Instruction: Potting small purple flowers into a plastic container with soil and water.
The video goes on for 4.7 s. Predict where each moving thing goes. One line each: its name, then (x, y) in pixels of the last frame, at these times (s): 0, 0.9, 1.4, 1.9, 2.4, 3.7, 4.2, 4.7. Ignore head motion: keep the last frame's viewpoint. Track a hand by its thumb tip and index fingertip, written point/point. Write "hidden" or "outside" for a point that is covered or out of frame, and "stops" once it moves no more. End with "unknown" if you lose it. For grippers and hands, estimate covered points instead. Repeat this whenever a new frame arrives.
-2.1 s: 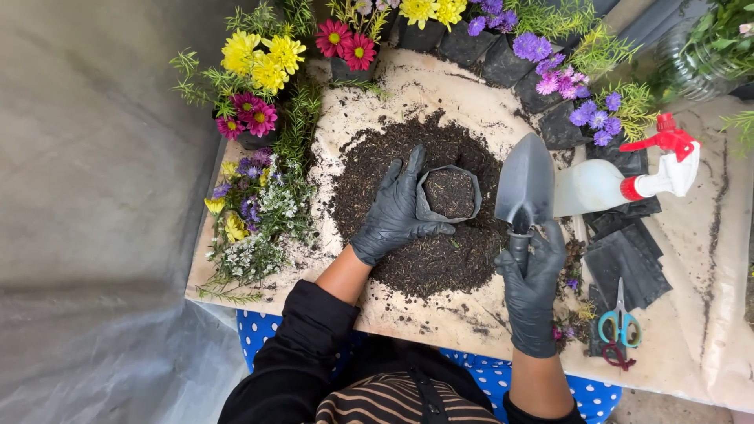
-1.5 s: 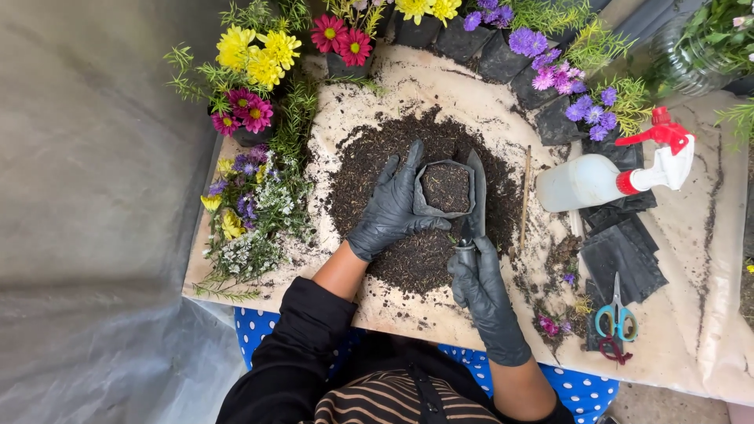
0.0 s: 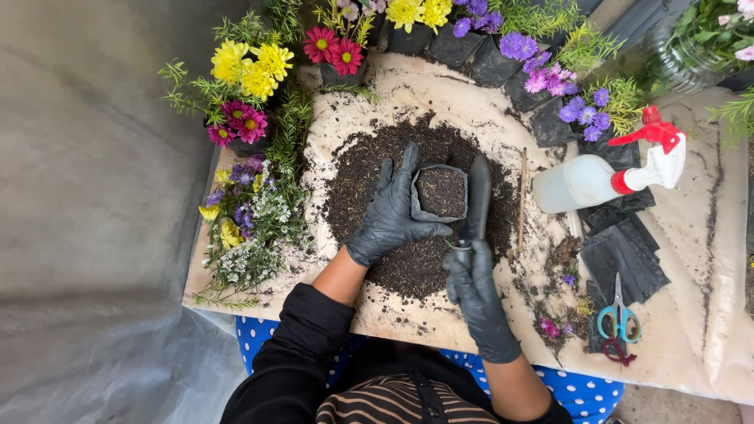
dark metal garden trowel: (474, 220) (481, 160) (475, 172) (476, 170) (479, 169) (495, 176) (480, 219) (477, 216)
left hand: (456, 227)/(418, 137) (440, 232)/(396, 140) (441, 233)/(395, 138) (441, 233)/(394, 143) (439, 234)/(399, 142) (441, 228)/(404, 134) (447, 230)/(412, 145) (451, 229)/(410, 143)
right hand: (454, 262)/(466, 234) (499, 194)/(498, 179) (493, 194)/(483, 173) (498, 195)/(487, 177) (501, 192)/(490, 174) (470, 213)/(487, 178) (453, 256)/(460, 230) (439, 260)/(460, 233)

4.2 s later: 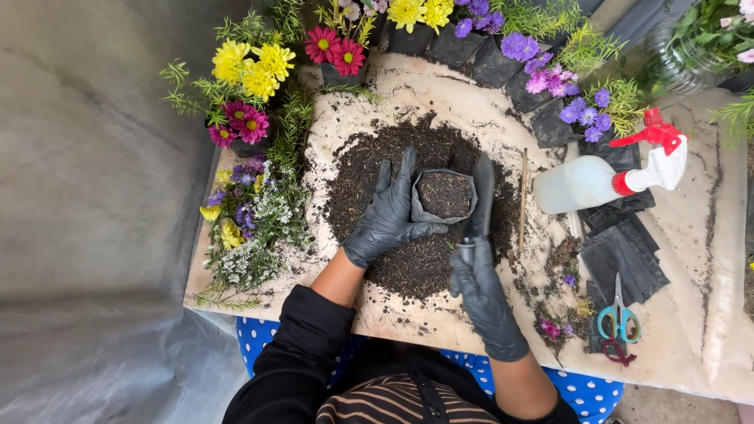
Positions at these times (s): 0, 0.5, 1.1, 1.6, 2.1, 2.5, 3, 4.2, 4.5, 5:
dark metal garden trowel: (479, 219) (476, 216) (473, 217) (478, 216) (506, 202) (499, 214) (495, 205) (508, 225) (508, 222) (504, 205)
left hand: (447, 230)/(412, 145) (451, 229)/(409, 143) (446, 235)/(414, 145) (445, 239)/(426, 151) (444, 238)/(417, 151) stops
right hand: (453, 256)/(460, 230) (439, 260)/(460, 232) (441, 258)/(457, 239) (450, 259)/(458, 234) (540, 257)/(529, 217) (550, 259)/(515, 220) (543, 240)/(518, 211) (495, 253)/(502, 235) (495, 254)/(500, 234) (539, 261)/(538, 220)

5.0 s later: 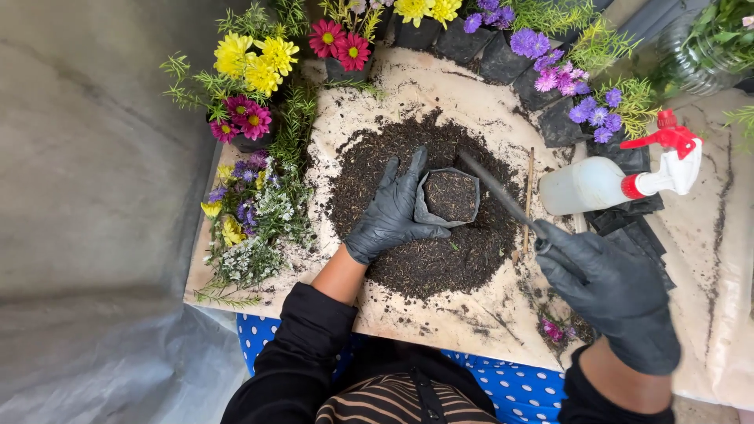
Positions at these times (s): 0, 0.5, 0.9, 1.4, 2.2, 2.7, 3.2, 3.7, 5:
dark metal garden trowel: (512, 207) (501, 225) (502, 226) (504, 225) (513, 229) (507, 213) (503, 218) (511, 196) (498, 249)
right hand: (546, 266)/(547, 224) (540, 271)/(518, 227) (556, 272)/(536, 234) (548, 266)/(524, 233) (569, 276)/(541, 228) (552, 256)/(531, 220) (554, 245)/(528, 224) (505, 242)/(513, 214) (514, 281)/(519, 256)

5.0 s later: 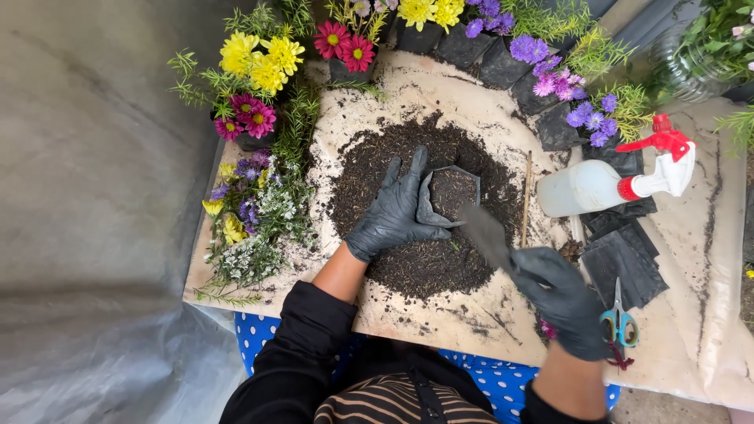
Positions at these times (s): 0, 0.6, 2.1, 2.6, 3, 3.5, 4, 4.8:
dark metal garden trowel: (497, 250) (493, 240) (483, 216) (498, 185) (491, 165) (484, 167) (522, 169) (508, 241)
left hand: (448, 242)/(424, 148) (444, 242)/(423, 150) (448, 227)/(420, 156) (455, 239)/(424, 146) (451, 243)/(418, 144) (446, 236)/(409, 141) (447, 239)/(412, 143) (448, 238)/(417, 148)
right hand: (513, 281)/(518, 256) (547, 266)/(523, 240) (459, 273)/(480, 236) (495, 240)/(504, 205) (511, 199)/(511, 173) (500, 191)/(500, 169) (529, 210)/(536, 182) (602, 189)/(660, 156)

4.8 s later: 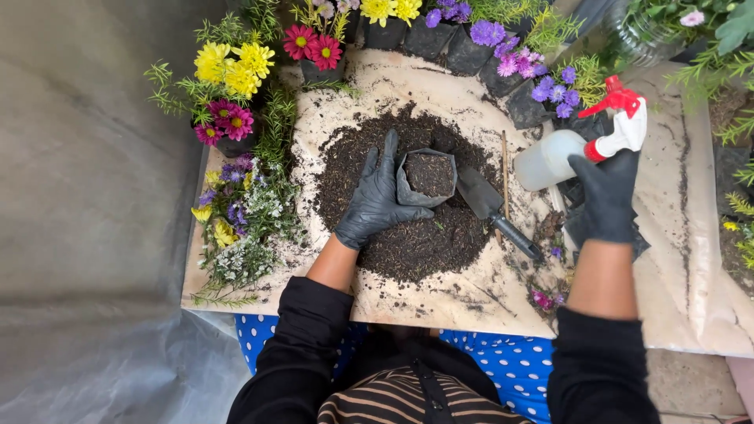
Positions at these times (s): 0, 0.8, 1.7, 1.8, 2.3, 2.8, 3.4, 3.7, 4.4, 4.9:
white spray bottle with red trigger: (575, 153) (545, 213) (543, 218) (538, 217) (528, 215) (532, 204) (555, 220) (543, 239) (499, 284) (487, 281)
right hand: (570, 154)/(619, 116) (510, 201)/(496, 158) (492, 206)/(482, 160) (491, 204)/(481, 159) (479, 196)/(468, 152) (480, 180)/(475, 133) (503, 194)/(502, 156) (490, 211)/(492, 171) (495, 264)/(508, 232) (458, 287)/(477, 226)

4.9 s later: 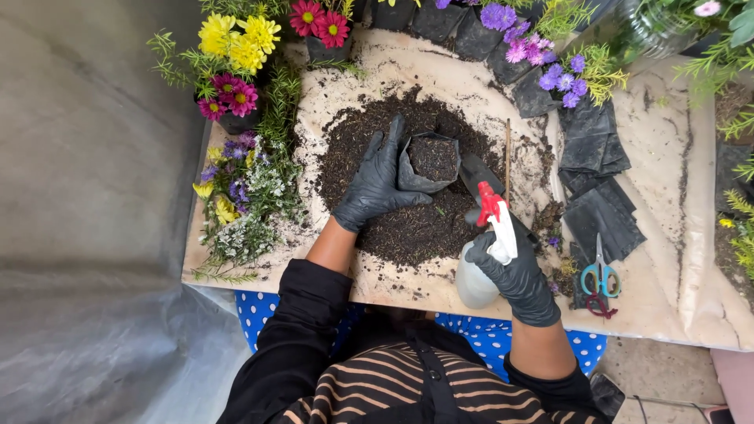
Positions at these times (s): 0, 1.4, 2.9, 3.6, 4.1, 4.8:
white spray bottle with red trigger: (487, 261) (484, 274) (488, 269) (495, 270) (510, 281) (573, 169)
left hand: (431, 204)/(398, 113) (378, 195)/(382, 177) (380, 197)/(384, 179) (382, 196)/(387, 179) (382, 198)/(388, 180) (375, 200)/(378, 184)
right hand: (458, 268)/(479, 209) (458, 272)/(462, 237) (466, 265)/(473, 223) (474, 264)/(476, 230) (490, 267)/(493, 259) (612, 141)/(651, 130)

